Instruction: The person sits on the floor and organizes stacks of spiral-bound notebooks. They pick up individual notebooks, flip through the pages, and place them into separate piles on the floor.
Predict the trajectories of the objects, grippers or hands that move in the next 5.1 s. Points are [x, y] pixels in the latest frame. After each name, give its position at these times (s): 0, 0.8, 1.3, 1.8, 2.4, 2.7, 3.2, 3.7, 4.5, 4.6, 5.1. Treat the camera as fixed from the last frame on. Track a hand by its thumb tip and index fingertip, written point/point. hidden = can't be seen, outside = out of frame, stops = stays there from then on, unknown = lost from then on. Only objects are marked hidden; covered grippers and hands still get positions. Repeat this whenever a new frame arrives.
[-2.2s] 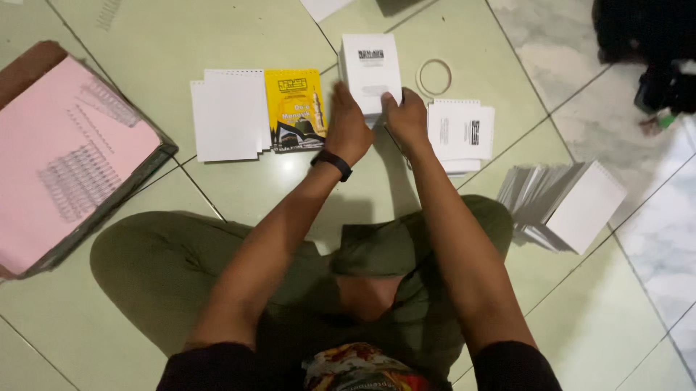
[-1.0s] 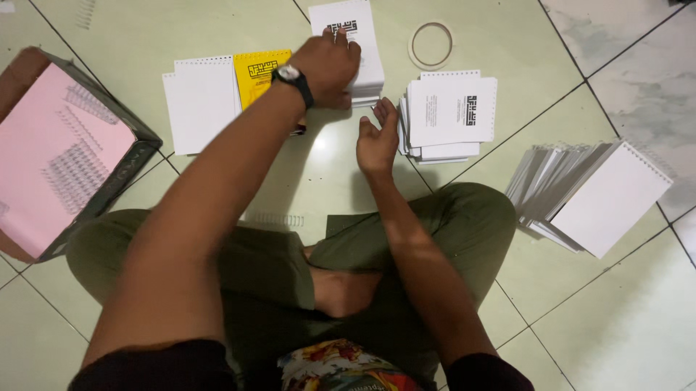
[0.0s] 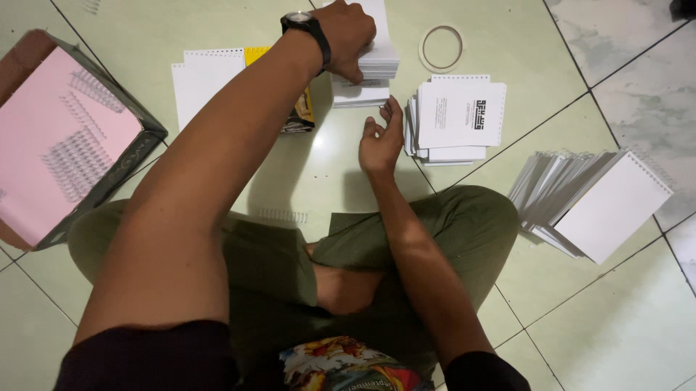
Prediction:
stack of white punched pages with black logo: [368, 37] [372, 38] [371, 38] [371, 38] [372, 38] [372, 38] [371, 37] [371, 38] [369, 37] [371, 39] [364, 51]
left hand: [356, 82]/[349, 54] [356, 78]/[345, 56] [355, 77]/[344, 57] [357, 77]/[352, 53] [360, 81]/[361, 42] [361, 79]/[361, 42] [360, 80]/[360, 43] [359, 80]/[359, 44] [361, 81]/[359, 42] [357, 80]/[360, 45] [351, 96]/[359, 37]
right hand: [373, 119]/[391, 98] [373, 121]/[390, 99] [371, 121]/[390, 99] [373, 122]/[391, 99] [373, 121]/[390, 100] [372, 121]/[390, 100] [372, 122]/[389, 99] [372, 121]/[389, 100] [362, 113]/[387, 93] [359, 104]/[374, 85] [370, 83]/[376, 89]

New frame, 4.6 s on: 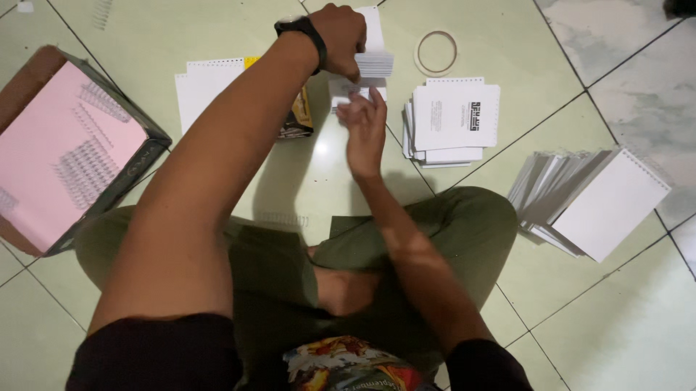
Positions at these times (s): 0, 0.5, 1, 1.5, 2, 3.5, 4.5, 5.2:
stack of white punched pages with black logo: [367, 43] [359, 56] [333, 93] [363, 101] [509, 64] [348, 154] [335, 175] [341, 164]
single white page with black logo: hidden hidden hidden [327, 80] [350, 53] [333, 88] stops
left hand: [354, 84]/[356, 49] [348, 99]/[355, 42] [284, 107]/[283, 80] [338, 112]/[343, 92] [339, 69]/[337, 60] [334, 172]/[311, 135] [332, 178]/[319, 152] [337, 203]/[339, 168]
right hand: [356, 106]/[371, 88] [366, 86]/[373, 92] [359, 137]/[367, 117] [387, 136]/[389, 140] [506, 132]/[502, 99] [363, 171]/[366, 156] [338, 192]/[350, 170] [350, 171]/[356, 168]

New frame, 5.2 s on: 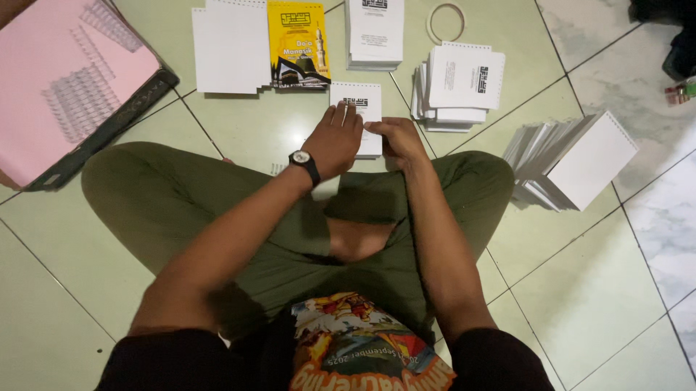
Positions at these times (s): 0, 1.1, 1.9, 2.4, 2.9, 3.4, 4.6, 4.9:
left hand: [351, 155]/[356, 119] [350, 123]/[351, 107] [354, 122]/[355, 104] [356, 122]/[355, 104] [358, 121]/[353, 105] [359, 120]/[353, 104] stops
right hand: [365, 124]/[368, 125] [398, 111]/[376, 124] [394, 111]/[374, 122] stops

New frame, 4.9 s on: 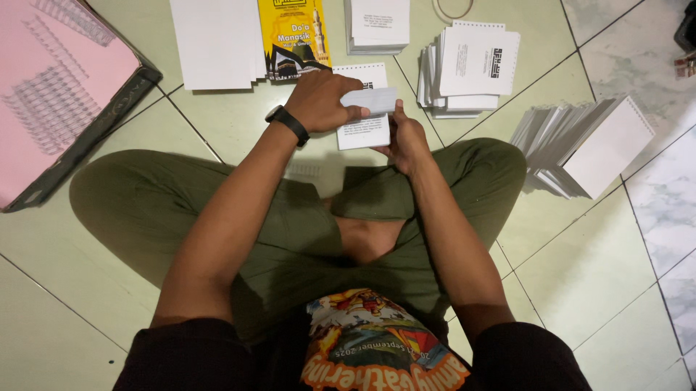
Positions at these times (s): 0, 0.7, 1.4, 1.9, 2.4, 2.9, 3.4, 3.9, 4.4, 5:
left hand: [368, 111]/[361, 99] [366, 113]/[352, 106] [367, 112]/[356, 105] [367, 113]/[354, 106] [366, 112]/[353, 106] [368, 112]/[351, 105] [367, 113]/[361, 98] [361, 130]/[359, 113] stops
right hand: [398, 100]/[377, 109] [397, 99]/[377, 109] [397, 100]/[376, 109] [397, 100]/[377, 109] [397, 100]/[377, 109] [386, 133]/[392, 115] [383, 123]/[383, 115] [386, 127]/[384, 121] [391, 133]/[397, 126] [391, 124]/[395, 118]

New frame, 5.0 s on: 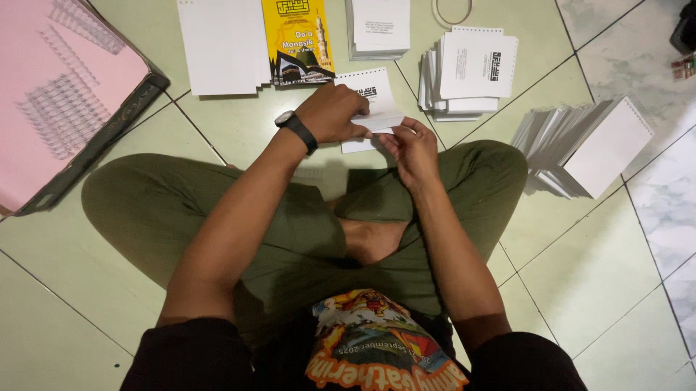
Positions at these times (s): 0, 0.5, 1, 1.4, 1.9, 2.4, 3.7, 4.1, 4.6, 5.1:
right hand: [393, 127]/[397, 121] [403, 125]/[396, 121] [407, 121]/[403, 115] [412, 114]/[394, 118] [413, 118]/[401, 114] [409, 113]/[391, 119] [410, 117]/[397, 128] [410, 115]/[393, 121] [397, 132]/[396, 124] [395, 134]/[396, 127]

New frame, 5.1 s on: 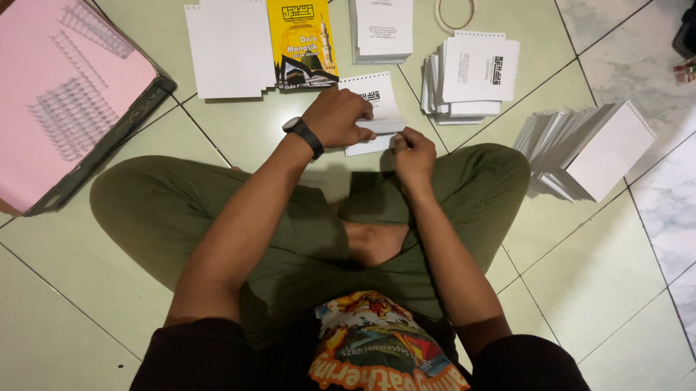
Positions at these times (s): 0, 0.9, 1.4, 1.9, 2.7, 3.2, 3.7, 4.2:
right hand: [398, 137]/[398, 130] [386, 149]/[400, 132] [385, 145]/[394, 130] [382, 145]/[397, 130] [391, 133]/[400, 126] [392, 128]/[399, 122] [395, 129]/[397, 128] [403, 130]/[402, 127]

